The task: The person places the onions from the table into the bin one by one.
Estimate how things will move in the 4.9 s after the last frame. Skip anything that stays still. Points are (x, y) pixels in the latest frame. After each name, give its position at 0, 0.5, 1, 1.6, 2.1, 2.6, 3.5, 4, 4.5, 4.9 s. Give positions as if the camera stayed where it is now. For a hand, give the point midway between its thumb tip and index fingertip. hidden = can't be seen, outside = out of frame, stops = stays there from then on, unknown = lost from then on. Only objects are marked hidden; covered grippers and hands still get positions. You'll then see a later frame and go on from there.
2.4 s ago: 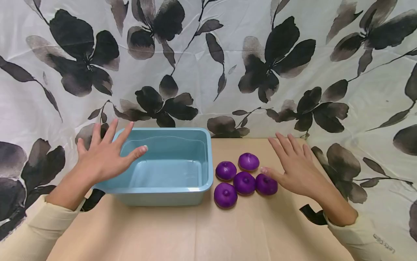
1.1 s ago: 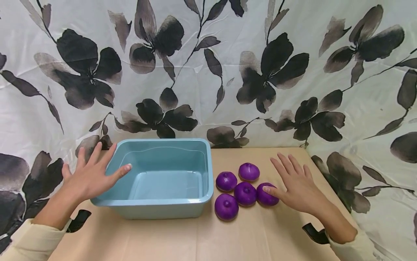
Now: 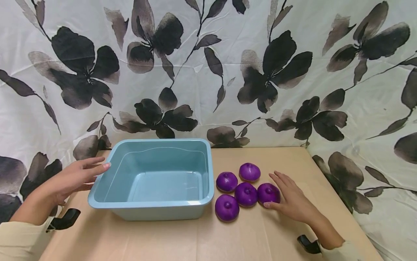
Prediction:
purple onion: (268, 194) (268, 194) (267, 194) (269, 193) (266, 189) (258, 185) (240, 173) (224, 168) (209, 164) (200, 160)
left hand: (110, 162) (110, 172) stops
right hand: (272, 189) (272, 193) (272, 195) (274, 194) (271, 192) (263, 186) (245, 174) (230, 169) (215, 165) (206, 163)

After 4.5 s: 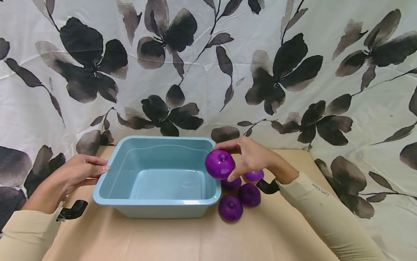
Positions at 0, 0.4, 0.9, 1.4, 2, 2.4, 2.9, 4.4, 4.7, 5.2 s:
purple onion: (220, 165) (211, 160) (191, 159) (176, 157) (160, 155) (151, 156) (145, 159) (138, 166) (138, 169) (139, 174)
right hand: (224, 165) (215, 163) (195, 161) (180, 159) (164, 157) (156, 157) (149, 159) (143, 167) (143, 170) (144, 174)

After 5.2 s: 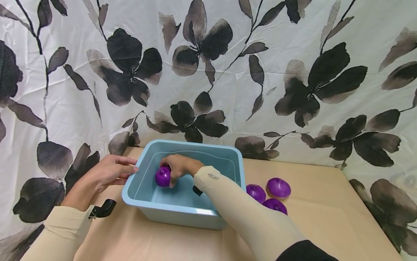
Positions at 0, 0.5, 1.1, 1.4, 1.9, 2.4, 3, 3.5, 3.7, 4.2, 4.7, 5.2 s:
purple onion: (164, 177) (172, 183) stops
purple onion: (276, 207) (276, 207) (276, 207) (276, 207) (276, 207) (276, 207) (279, 213) (285, 212) (286, 210) (284, 206) (278, 202) (267, 194)
right hand: (169, 177) (173, 173) (206, 166) (237, 172) (282, 186) (284, 210) (279, 215) (284, 213) (284, 211) (282, 205) (276, 200) (263, 193)

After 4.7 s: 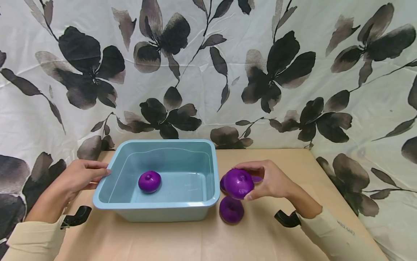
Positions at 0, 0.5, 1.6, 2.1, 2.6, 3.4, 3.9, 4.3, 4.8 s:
purple onion: (238, 184) (227, 179) (201, 171) (187, 172) (171, 169) (148, 174) (136, 181) (135, 183) (134, 189)
right hand: (244, 183) (231, 179) (205, 171) (191, 171) (174, 169) (151, 174) (138, 179) (137, 182) (136, 190)

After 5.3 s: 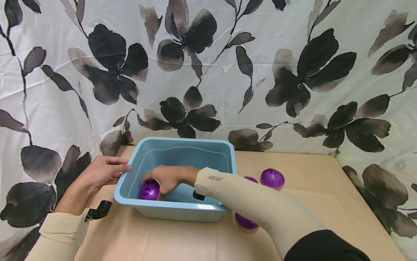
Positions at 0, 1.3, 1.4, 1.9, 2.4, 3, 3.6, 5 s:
purple onion: (150, 191) (157, 197) stops
right hand: (153, 194) (155, 189) (159, 186) (196, 164) (250, 161) (281, 179) (279, 177) (275, 174)

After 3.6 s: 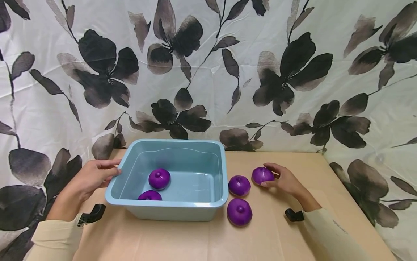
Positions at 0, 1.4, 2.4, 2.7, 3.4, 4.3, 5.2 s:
purple onion: (263, 177) (260, 171) (244, 163) (234, 157) (204, 155) (179, 152) (172, 161)
right hand: (268, 174) (263, 171) (248, 163) (237, 158) (206, 155) (182, 151) (176, 161)

